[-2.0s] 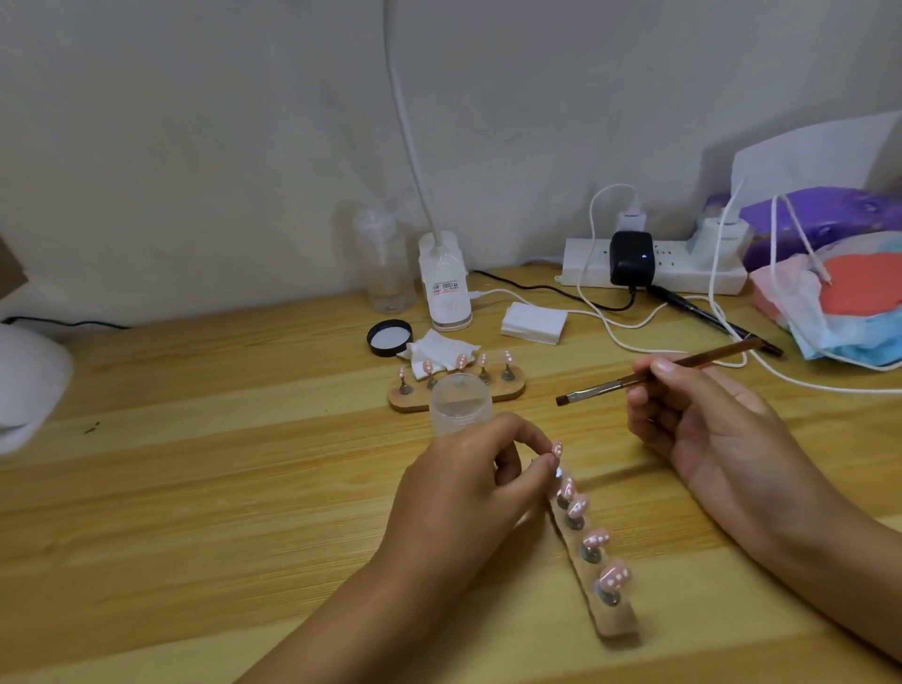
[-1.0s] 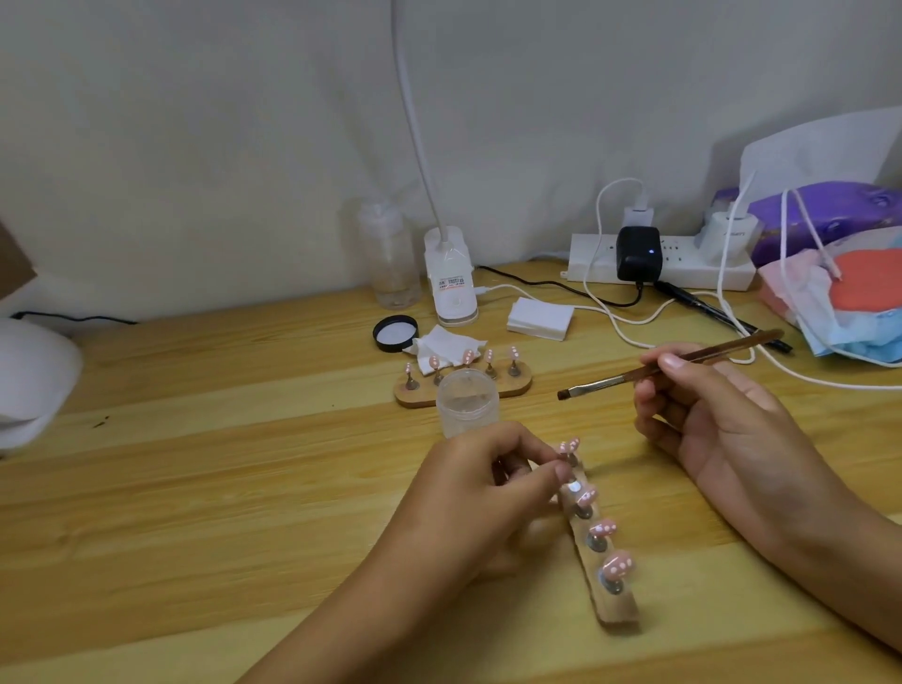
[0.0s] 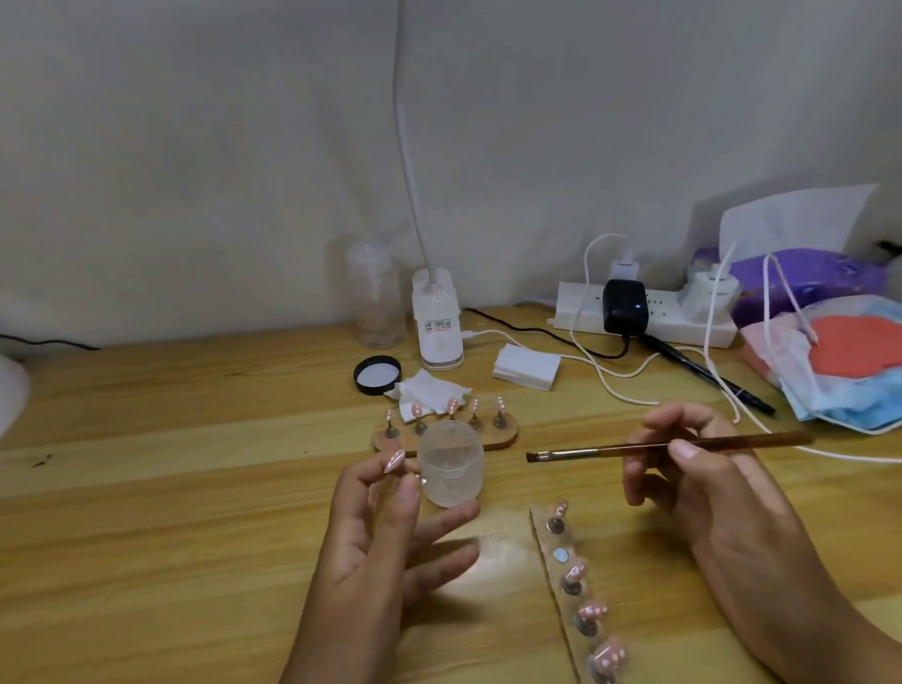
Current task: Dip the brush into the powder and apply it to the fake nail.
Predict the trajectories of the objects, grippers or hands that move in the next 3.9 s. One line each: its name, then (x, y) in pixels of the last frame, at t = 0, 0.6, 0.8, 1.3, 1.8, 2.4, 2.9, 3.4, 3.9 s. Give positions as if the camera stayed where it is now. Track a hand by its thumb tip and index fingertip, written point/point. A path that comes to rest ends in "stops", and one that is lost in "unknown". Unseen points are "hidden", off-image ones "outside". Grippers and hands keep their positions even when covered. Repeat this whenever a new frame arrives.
brown-handled nail brush: (671, 447) (664, 479) (634, 520) (602, 521) (647, 490) (638, 482) (634, 452) (660, 418) (643, 445)
small translucent jar: (451, 463) (484, 473) (491, 479) (493, 481) (472, 467) stops
pink dotted fake nail on metal stand: (399, 464) (424, 475) (430, 479) (430, 477) (419, 473) (421, 472) (425, 475) (441, 482) (490, 512)
left hand: (411, 489)/(413, 464) (432, 497)/(441, 479) (438, 500)/(451, 483) (440, 500)/(453, 483) (428, 497)/(441, 478) (428, 488)/(440, 475) (430, 496)/(446, 478) (446, 508)/(455, 496) (500, 544)/(496, 522)
right hand: (670, 452)/(638, 435) (638, 490)/(616, 471) (607, 515)/(569, 504) (579, 525)/(536, 508) (631, 494)/(593, 497) (630, 489)/(585, 488) (650, 453)/(588, 434) (658, 425)/(634, 412) (652, 449)/(620, 431)

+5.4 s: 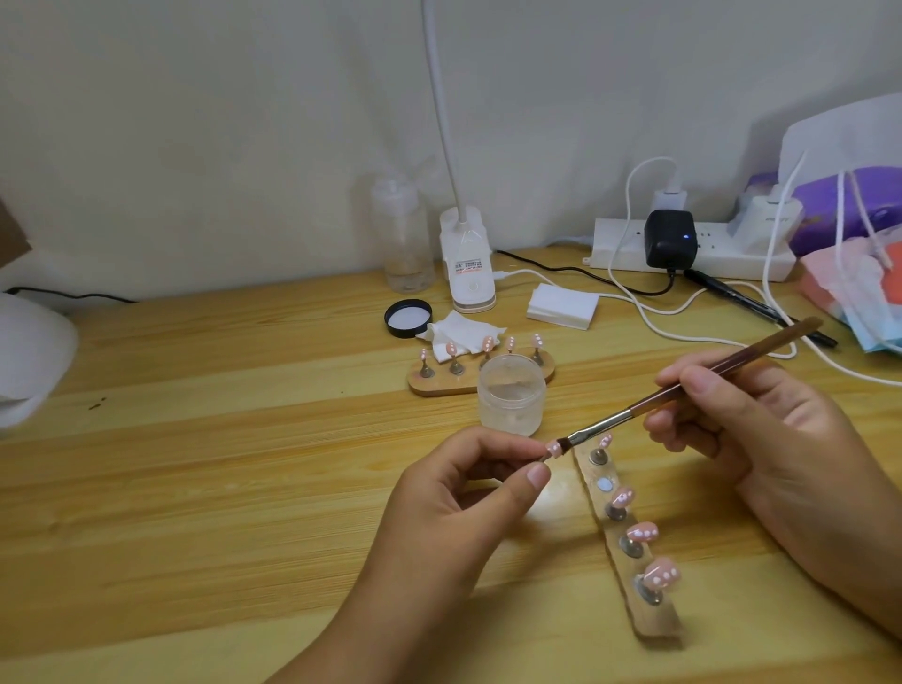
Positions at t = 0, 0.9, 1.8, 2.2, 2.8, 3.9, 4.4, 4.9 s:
brown-handled nail brush: (689, 384) (688, 383) (700, 404) (702, 390) (695, 391) (694, 397) (698, 389) (690, 393)
pink dotted fake nail on metal stand: (551, 451) (554, 456) (546, 449) (544, 449) (550, 457) (560, 470) stops
left hand: (549, 478)/(560, 459) (551, 474)/(563, 460) (542, 475)/(555, 455) (555, 485)/(551, 468) (558, 487)/(558, 470) (568, 489)/(566, 481) stops
right hand: (731, 379)/(661, 372) (696, 383)/(681, 385) (684, 409)/(681, 410) (697, 384)/(668, 382) (698, 401)/(646, 387) (700, 395)/(669, 404) (694, 383)/(671, 393) (688, 387)/(664, 401)

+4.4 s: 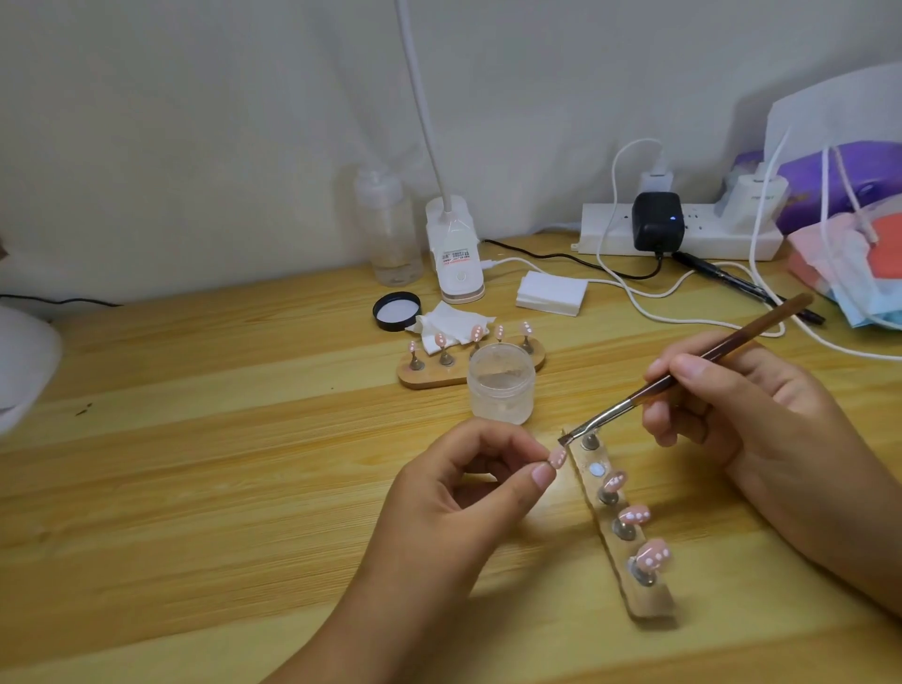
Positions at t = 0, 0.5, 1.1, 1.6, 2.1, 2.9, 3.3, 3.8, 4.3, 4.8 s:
pink dotted fake nail on metal stand: (555, 458) (555, 458) (539, 441) (535, 443) (544, 453) (548, 453) (554, 462) stops
left hand: (564, 477)/(555, 470) (558, 475)/(555, 470) (548, 468)/(544, 457) (553, 475)/(539, 462) (552, 476)/(542, 469) (561, 471)/(547, 465) (559, 477)/(553, 470) (564, 483)/(553, 479) (570, 494)/(557, 482) (566, 486)/(552, 482)
right hand: (682, 363)/(659, 374) (676, 368)/(652, 382) (664, 361)/(658, 372) (670, 378)/(639, 384) (701, 385)/(649, 388) (681, 393)/(667, 387) (694, 397)/(667, 384) (697, 383)/(654, 371) (683, 387)/(655, 382) (660, 368)/(668, 365)

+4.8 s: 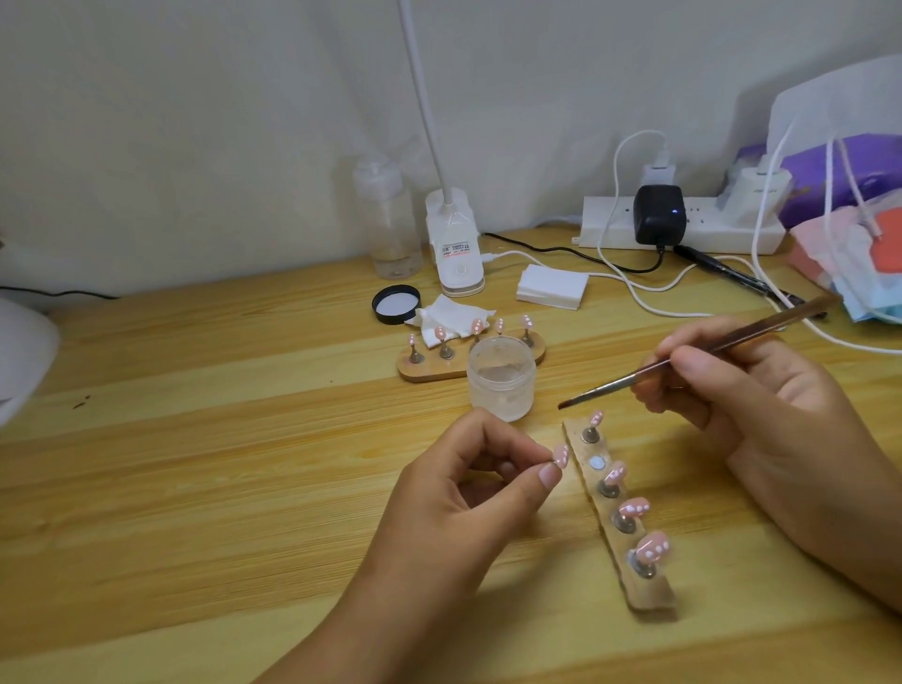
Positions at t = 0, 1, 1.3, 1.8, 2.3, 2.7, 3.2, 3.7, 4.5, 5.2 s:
brown-handled nail brush: (696, 353) (697, 384) (686, 386) (701, 359) (708, 337) (709, 336) (725, 326) (730, 331) (737, 334) (697, 366)
small translucent jar: (500, 378) (500, 378) (500, 378) (500, 378) (500, 378) (500, 378) (500, 378) (500, 378) (512, 378) (530, 383)
pink dotted fake nail on metal stand: (560, 457) (558, 458) (555, 459) (556, 458) (555, 444) (596, 446) stops
pink dotted fake nail on metal stand: (612, 479) (612, 479) (612, 479) (612, 479) (612, 479) (612, 479) (613, 479) (591, 475) (468, 371) (479, 396)
left hand: (566, 479)/(552, 475) (566, 476)/(557, 472) (563, 479)/(557, 475) (579, 476)/(558, 472) (584, 461)/(571, 456) (614, 452)/(616, 449) (631, 492)/(638, 478) (606, 489)/(601, 481) (478, 391)/(499, 383) (476, 413)/(489, 406)
right hand: (662, 360)/(670, 357) (678, 400)/(672, 394) (669, 404)/(662, 398) (654, 369)/(666, 362) (685, 335)/(679, 329) (686, 332)/(681, 326) (714, 333)/(698, 320) (712, 353)/(684, 335) (715, 350)/(671, 333) (685, 380)/(626, 359)

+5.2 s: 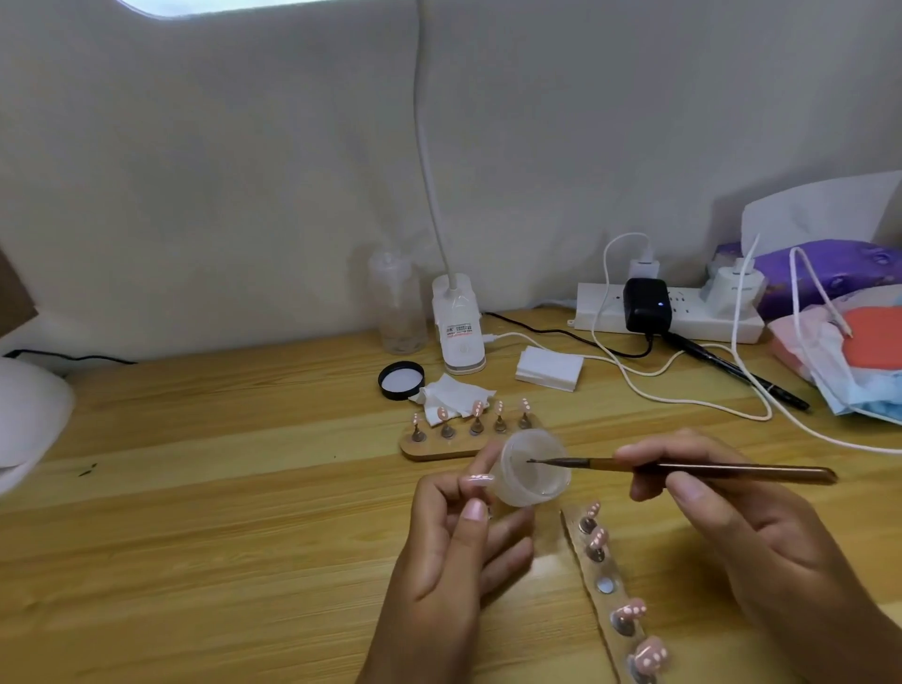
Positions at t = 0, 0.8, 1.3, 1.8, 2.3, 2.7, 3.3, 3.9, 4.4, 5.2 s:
brown-handled nail brush: (682, 468) (680, 464) (679, 461) (705, 466) (675, 431) (672, 433) (681, 429) (672, 454) (671, 463) (702, 468)
small translucent jar: (528, 468) (520, 466) (515, 464) (508, 464) (511, 463) (508, 463) stops
pink dotted fake nail on metal stand: (479, 484) (463, 479) (454, 476) (449, 474) (453, 474) (453, 474) (476, 479) (536, 518) (537, 522) (527, 522)

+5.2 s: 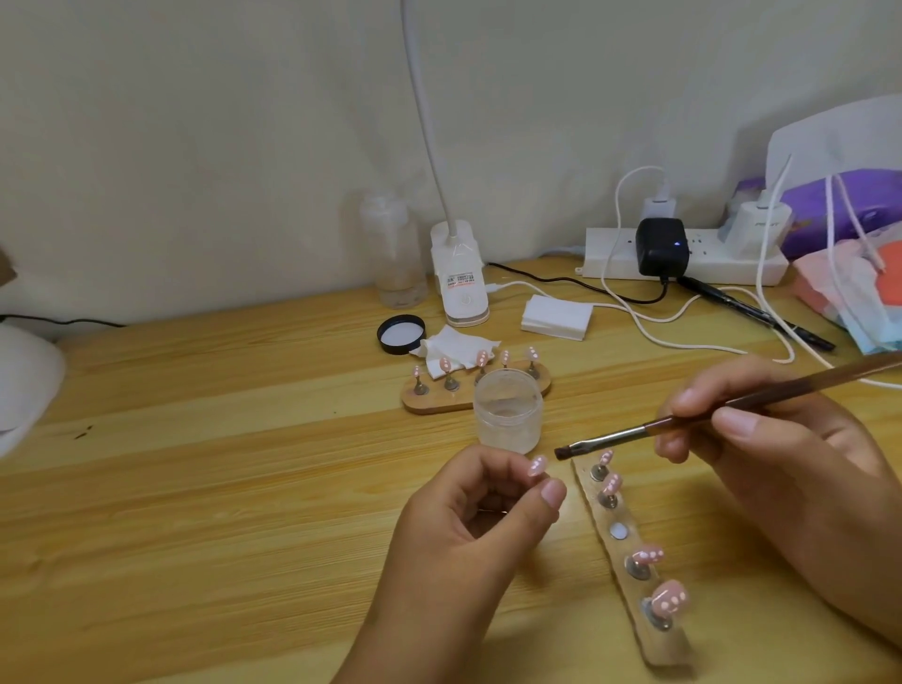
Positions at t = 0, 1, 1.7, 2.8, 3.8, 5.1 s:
brown-handled nail brush: (730, 406) (706, 396) (700, 423) (698, 411) (717, 405) (742, 412)
pink dotted fake nail on metal stand: (537, 468) (552, 473) (558, 474) (566, 495) (567, 477) (569, 489)
left hand: (576, 509)/(558, 481) (573, 509)/(572, 485) (571, 503)/(570, 495) (572, 516)/(577, 512) (572, 498)/(581, 488) (571, 507)/(580, 497)
right hand: (723, 422)/(686, 414) (735, 399)/(671, 395) (688, 415)/(682, 442) (674, 419)/(662, 422) (700, 413)/(682, 420) (698, 435)/(680, 434)

